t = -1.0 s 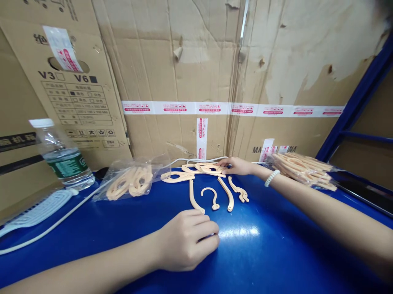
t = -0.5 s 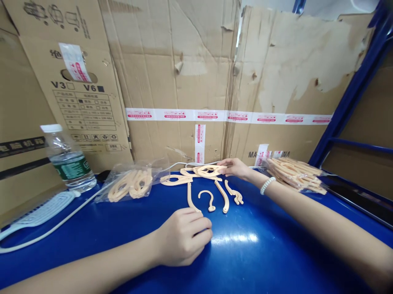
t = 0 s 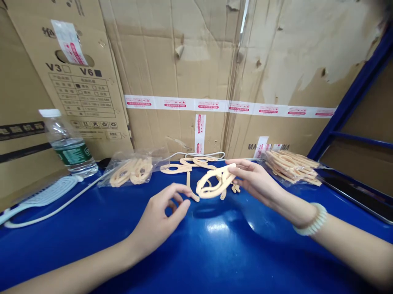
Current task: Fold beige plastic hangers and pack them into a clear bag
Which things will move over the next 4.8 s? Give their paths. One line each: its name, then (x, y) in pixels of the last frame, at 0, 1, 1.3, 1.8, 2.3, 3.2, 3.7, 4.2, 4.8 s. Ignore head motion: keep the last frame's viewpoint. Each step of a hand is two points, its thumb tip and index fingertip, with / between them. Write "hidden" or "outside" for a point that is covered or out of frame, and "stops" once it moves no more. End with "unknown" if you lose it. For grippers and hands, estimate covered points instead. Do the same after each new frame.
beige folding hanger: (214, 183) (192, 211) (186, 207) (189, 225) (195, 238) (187, 248) (175, 217) (179, 219) (182, 224)
beige hanger end piece: hidden (222, 193) (228, 190) (226, 178) (234, 204) (239, 216) (233, 172) (232, 175) (230, 182)
beige curved hanger arm: hidden (213, 221) (213, 213) (207, 232) hidden hidden (189, 219) (193, 220) (196, 219)
beige hanger hook: hidden (200, 210) (194, 202) hidden hidden hidden hidden hidden hidden
left hand: (189, 200)/(193, 196) (195, 202)/(193, 200) (187, 192)/(185, 202) (199, 210)/(198, 210) (202, 220)/(207, 216) (205, 217)/(203, 236) (192, 194)/(198, 190) (190, 195)/(197, 187) (194, 202)/(196, 189)
right hand: (227, 168)/(225, 164) (218, 208)/(219, 209) (223, 198)/(226, 202) (221, 202)/(222, 200) (215, 215)/(217, 217) (227, 213)/(217, 218) (240, 176)/(234, 174) (236, 180)/(231, 172) (213, 239)/(195, 236)

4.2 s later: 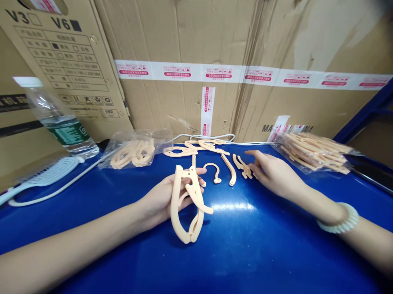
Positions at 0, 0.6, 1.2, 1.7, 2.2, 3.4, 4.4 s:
beige folding hanger: (184, 206) (188, 212) (196, 207) (199, 211) (196, 200) (194, 199) (191, 193)
beige curved hanger arm: (200, 208) (203, 208) (213, 202) (216, 198) (225, 214) (249, 186) (226, 166)
beige hanger end piece: hidden hidden hidden hidden (193, 179) (187, 179) (184, 175)
beige hanger hook: hidden hidden hidden hidden (214, 193) (212, 191) (205, 185)
left hand: (196, 181)/(204, 172) (201, 189)/(203, 174) (210, 196)/(210, 177) (211, 201)/(214, 184) (205, 188)/(205, 201) (200, 186)/(198, 199) (197, 179)/(195, 192)
right hand: (249, 165)/(243, 156) (224, 233)/(202, 227) (224, 226)/(211, 222) (223, 228)/(218, 231) (229, 210)/(225, 215) (234, 211)/(229, 220) (238, 179)/(229, 182)

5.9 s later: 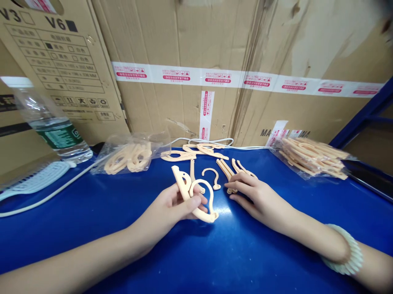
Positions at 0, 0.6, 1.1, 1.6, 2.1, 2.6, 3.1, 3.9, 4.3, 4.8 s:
beige folding hanger: (193, 197) (198, 201) (204, 206) (200, 201) (214, 226) (214, 224) (193, 221) (176, 215) (197, 220) (200, 224)
beige hanger end piece: (185, 181) (206, 181) (223, 190) (243, 210) (252, 249) (243, 243) (237, 231) (247, 170) (244, 175) (244, 175)
beige hanger hook: (207, 190) (215, 215) (216, 228) (206, 225) (199, 233) (191, 242) (183, 250) (190, 217) (207, 204) (223, 202)
left hand: (205, 195)/(202, 197) (203, 198)/(205, 208) (206, 204)/(214, 202) (200, 198)/(208, 197) (206, 226)/(209, 222) (201, 226)/(207, 222) (202, 213)/(203, 222) (191, 183)/(189, 183) (198, 189)/(189, 191) (200, 193)/(191, 191)
right hand: (234, 193)/(224, 190) (234, 220)/(215, 217) (233, 212)/(218, 200) (229, 194)/(229, 199) (222, 225)/(223, 247) (220, 232)/(246, 261) (232, 235)/(242, 258) (253, 172)/(239, 173) (232, 239)/(208, 225) (226, 247)/(218, 236)

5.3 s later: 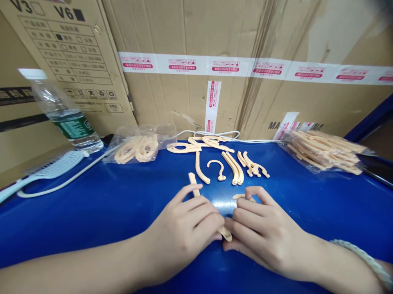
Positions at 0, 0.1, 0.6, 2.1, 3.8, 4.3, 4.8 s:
beige folding hanger: (206, 208) (206, 211) (197, 218) (200, 161) stops
beige hanger hook: (241, 200) (241, 201) (240, 200) (233, 172) (215, 170) stops
left hand: (222, 228)/(220, 232) (221, 226)/(218, 233) (223, 232)/(216, 239) (200, 193)/(213, 180) (200, 188)/(208, 184) (199, 188)/(208, 184) (200, 192)/(210, 190)
right hand: (226, 239)/(235, 236) (226, 239)/(233, 236) (226, 239)/(233, 239) (232, 186)/(223, 180) unknown

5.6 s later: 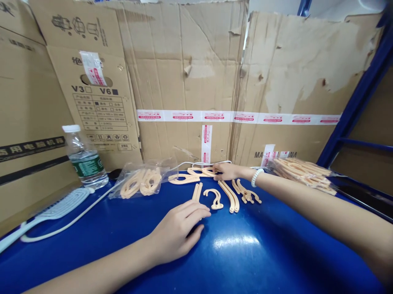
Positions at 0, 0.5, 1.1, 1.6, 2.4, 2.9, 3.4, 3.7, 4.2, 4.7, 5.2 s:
beige folding hanger: (209, 172) (212, 172) (224, 196) (221, 218) (215, 228) (212, 226) (193, 210) (193, 210) (211, 237) (197, 271) outside
beige hanger end piece: hidden hidden hidden hidden hidden (239, 214) (238, 184) (224, 189) (239, 190) (253, 218) (267, 257)
beige curved hanger arm: hidden hidden hidden (230, 230) (224, 240) (229, 242) (223, 228) (219, 230) (224, 242) hidden hidden
left hand: (201, 226)/(213, 218) (201, 225)/(213, 220) (209, 208)/(216, 214) (227, 235)/(226, 233) (226, 239)/(227, 228) (220, 243)/(215, 239) (207, 211)/(199, 209) (205, 211)/(199, 207) (224, 250)/(219, 243) (227, 238)/(226, 245) (223, 249)/(224, 274)
right hand: (213, 178)/(214, 174) (221, 178)/(218, 174) (234, 199)/(230, 195) (242, 223)/(228, 220) (237, 228)/(224, 212) (234, 215)/(229, 209) (240, 194)/(240, 202) (238, 208)/(236, 204) (235, 215)/(239, 211) (232, 236)/(235, 235) (245, 254)/(227, 257)

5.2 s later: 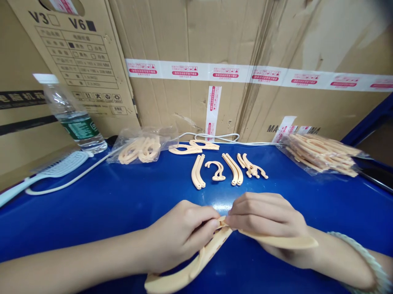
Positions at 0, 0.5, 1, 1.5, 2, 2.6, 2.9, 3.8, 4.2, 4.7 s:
beige folding hanger: (190, 265) (193, 263) (199, 210) (201, 207) (200, 206) (205, 203) (206, 203) (203, 196) (199, 192) (200, 193)
beige hanger end piece: (279, 240) (306, 284) (256, 154) (258, 162) (257, 158) (265, 163) (265, 163) (265, 163) hidden hidden
beige curved hanger arm: hidden hidden (210, 218) (212, 215) (209, 213) (217, 204) (236, 184) (256, 179) (274, 154) (242, 163)
left hand: (220, 219)/(219, 241) (222, 219)/(215, 243) (205, 174)/(212, 178) (202, 174)/(212, 173) (197, 172)/(211, 174) (218, 189)/(217, 178) (217, 191)/(216, 180) (207, 179)/(209, 185) (199, 175)/(204, 181) (199, 175)/(205, 181)
right hand: (246, 229)/(224, 229) (259, 231)/(231, 228) (262, 161)/(255, 160) (255, 166)/(248, 157) (248, 177)/(241, 159) (226, 235)/(213, 234) (228, 221)/(222, 221) (238, 208)/(236, 221) (254, 174)/(245, 179) (250, 176)/(242, 181)

